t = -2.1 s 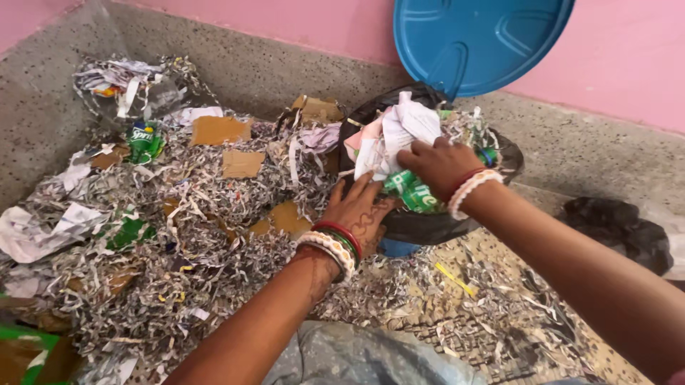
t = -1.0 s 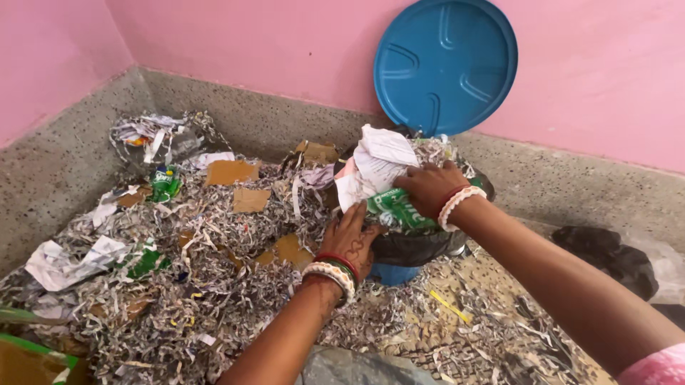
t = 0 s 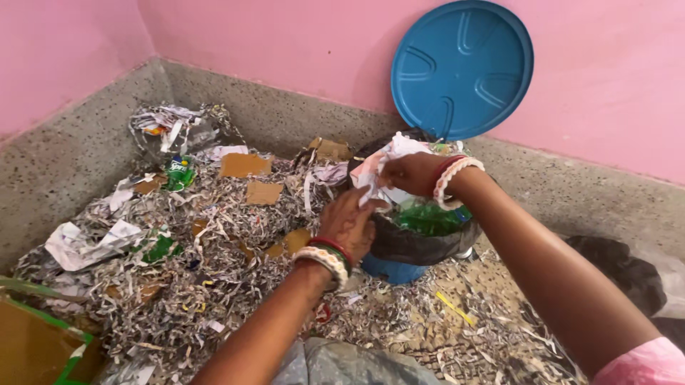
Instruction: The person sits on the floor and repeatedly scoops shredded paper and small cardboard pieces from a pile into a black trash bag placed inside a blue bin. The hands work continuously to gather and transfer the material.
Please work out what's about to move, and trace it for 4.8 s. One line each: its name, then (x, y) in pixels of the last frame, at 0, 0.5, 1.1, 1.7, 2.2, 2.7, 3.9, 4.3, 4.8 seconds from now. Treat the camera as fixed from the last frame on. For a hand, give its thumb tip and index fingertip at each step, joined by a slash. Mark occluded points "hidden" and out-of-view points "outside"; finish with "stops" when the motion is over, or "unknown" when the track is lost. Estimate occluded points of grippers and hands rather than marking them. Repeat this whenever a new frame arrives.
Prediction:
white printed paper sheet: (392, 166) (386, 191) (383, 195) (421, 198) stops
bunch of shredded paper: hidden hidden hidden hidden (287, 297) (280, 296) (304, 205) (397, 142) (437, 165)
left hand: (367, 227)/(383, 204) (368, 237)/(377, 205) (362, 233)/(370, 203) (295, 264)/(298, 234) (270, 310)/(275, 281) (259, 305)/(268, 305) (263, 209)/(279, 202) (372, 136)/(388, 129) (425, 168)/(434, 142)
right hand: (393, 182)/(386, 182) (386, 208)/(383, 171) (384, 199)/(378, 186) (322, 233)/(320, 231) (307, 290)/(287, 275) (303, 293)/(293, 294) (351, 196)/(322, 198) (452, 151)/(422, 141) (475, 171)/(460, 156)

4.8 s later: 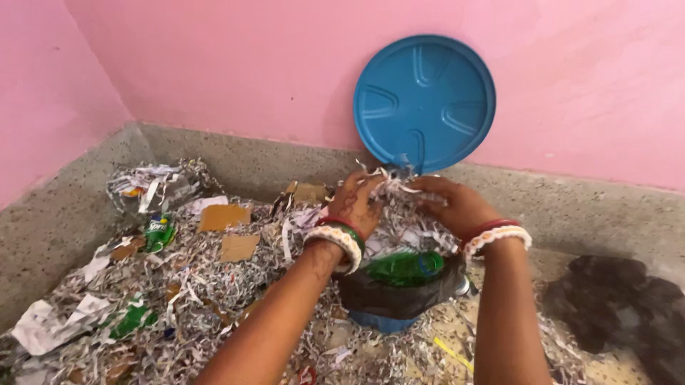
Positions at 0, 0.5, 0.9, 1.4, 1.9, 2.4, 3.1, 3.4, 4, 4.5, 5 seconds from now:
corrugated cardboard piece with paper shreds: (276, 298) (276, 298) (276, 298) (276, 298) (261, 297) (251, 305) (251, 296) (247, 267) (383, 108) (449, 120) (397, 206)
left hand: (378, 204)/(385, 177) (336, 240)/(341, 210) (274, 301)/(272, 273) (249, 356)/(255, 332) (245, 347)/(251, 327) (218, 336)/(209, 325) (192, 327)/(197, 333) (200, 293)/(206, 301) (319, 152)/(322, 139) (395, 165)/(399, 155) (357, 234)/(365, 216)
right hand: (426, 205)/(410, 190) (378, 194)/(370, 178) (289, 274)/(281, 264) (289, 327)/(283, 309) (272, 319)/(261, 286) (269, 308)/(265, 299) (281, 306)/(277, 297) (281, 292)/(276, 273) (383, 154)/(395, 143) (453, 155)/(463, 146) (375, 246)/(369, 208)

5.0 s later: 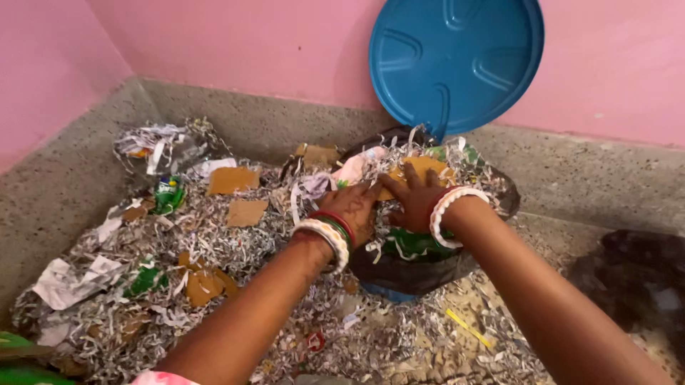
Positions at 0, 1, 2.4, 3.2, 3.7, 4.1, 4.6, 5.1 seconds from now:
corrugated cardboard piece with paper shreds: (415, 174) (428, 165) stops
bunch of shredded paper: hidden hidden (282, 295) (253, 269) (239, 228) (413, 68) (417, 165) (402, 187)
left hand: (367, 206)/(378, 186) (307, 227)/(319, 194) (268, 326)/(269, 298) (218, 276)/(228, 277) (165, 217)/(197, 214) (305, 119)/(325, 104) (391, 175)/(399, 147) (389, 232)/(398, 190)
right hand: (388, 222)/(382, 176) (333, 193)/(319, 176) (295, 308)/(295, 276) (282, 261)/(271, 245) (292, 196)/(264, 171) (545, 34)/outside (444, 175)/(430, 127) (434, 214)/(407, 194)

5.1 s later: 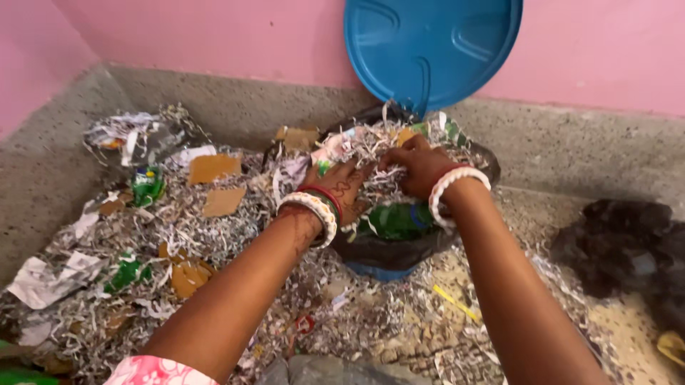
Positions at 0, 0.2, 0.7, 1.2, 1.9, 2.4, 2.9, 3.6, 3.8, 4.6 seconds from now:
folded cardboard piece with paper shreds: (189, 274) (189, 274) (189, 274) (189, 274) (189, 274) (189, 274) (171, 285) (129, 295) (122, 276) outside
left hand: (365, 204)/(373, 164) (357, 203)/(367, 166) (316, 205)/(313, 146) (223, 276)/(214, 231) (189, 366)/(177, 328) (195, 337)/(192, 317) (166, 339)/(171, 332) (73, 326)/(90, 333) (62, 307)/(74, 308) (215, 56)/(223, 13)
right hand: (408, 185)/(382, 167) (400, 188)/(378, 168) (344, 158)/(326, 132) (255, 253)/(238, 248) (214, 320)/(196, 305) (216, 285)/(203, 275) (222, 293)/(218, 289) (213, 273)/(224, 266) (214, 257)/(230, 251) (447, 43)/(412, 14)

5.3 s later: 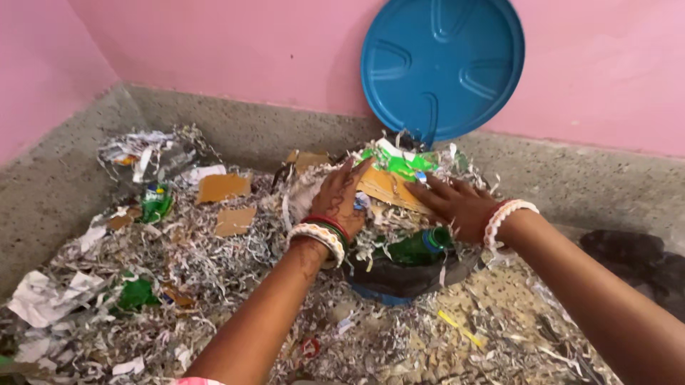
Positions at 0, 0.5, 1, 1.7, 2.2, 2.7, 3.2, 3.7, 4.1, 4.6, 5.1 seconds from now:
folded cardboard piece with paper shreds: (392, 189) (383, 193) (381, 188) (422, 207) stops
crumpled newspaper scrap: (306, 196) (295, 198) (298, 206) (308, 133) (376, 178) (364, 180) (312, 209) (312, 209) (312, 209) hidden hidden
left hand: (356, 205)/(364, 160) (352, 221)/(352, 176) (308, 207)/(291, 209) (318, 166)/(317, 136) (366, 194)/(375, 176) (367, 200)/(364, 176) (304, 236)/(303, 213) (295, 278)/(297, 253) (311, 257)/(310, 217) (291, 275)/(292, 237) (280, 347)/(279, 313)
right hand: (432, 225)/(409, 185) (421, 219)/(401, 186) (397, 190)/(382, 174) (412, 167)/(396, 155) (413, 190)/(393, 167) (403, 174)/(394, 160) (318, 221)/(306, 211) (311, 256)/(304, 254) (363, 178)/(350, 156) (308, 241)/(294, 210) (315, 330)/(297, 314)

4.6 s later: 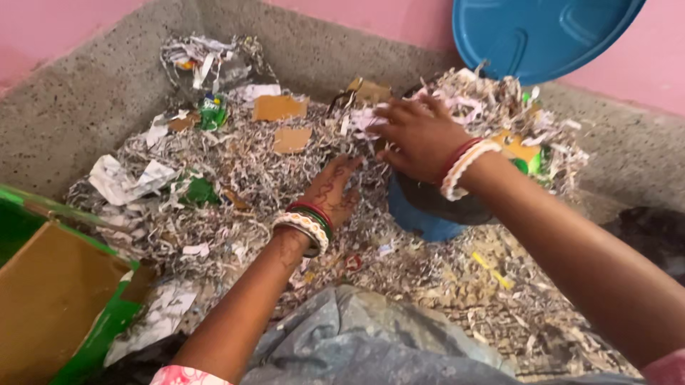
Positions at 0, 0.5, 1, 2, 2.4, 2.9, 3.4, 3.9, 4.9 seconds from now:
bunch of shredded paper: hidden (324, 270) (324, 270) (280, 244) (282, 238) (301, 217) (383, 125) (530, 81) (480, 99)
left hand: (350, 194)/(357, 157) (326, 260)/(327, 230) (296, 308)/(292, 264) (286, 262)/(278, 227) (282, 251)/(283, 246) (281, 213)/(291, 212) (323, 122)/(341, 112) (486, 78)/(497, 53) (331, 163)/(336, 131)
right hand: (383, 158)/(371, 126) (363, 249)/(346, 233) (399, 284)/(390, 251) (329, 251)/(316, 219) (333, 250)/(315, 241) (355, 203)/(339, 197) (422, 114)/(407, 93) (543, 83)/(536, 46) (372, 144)/(357, 127)

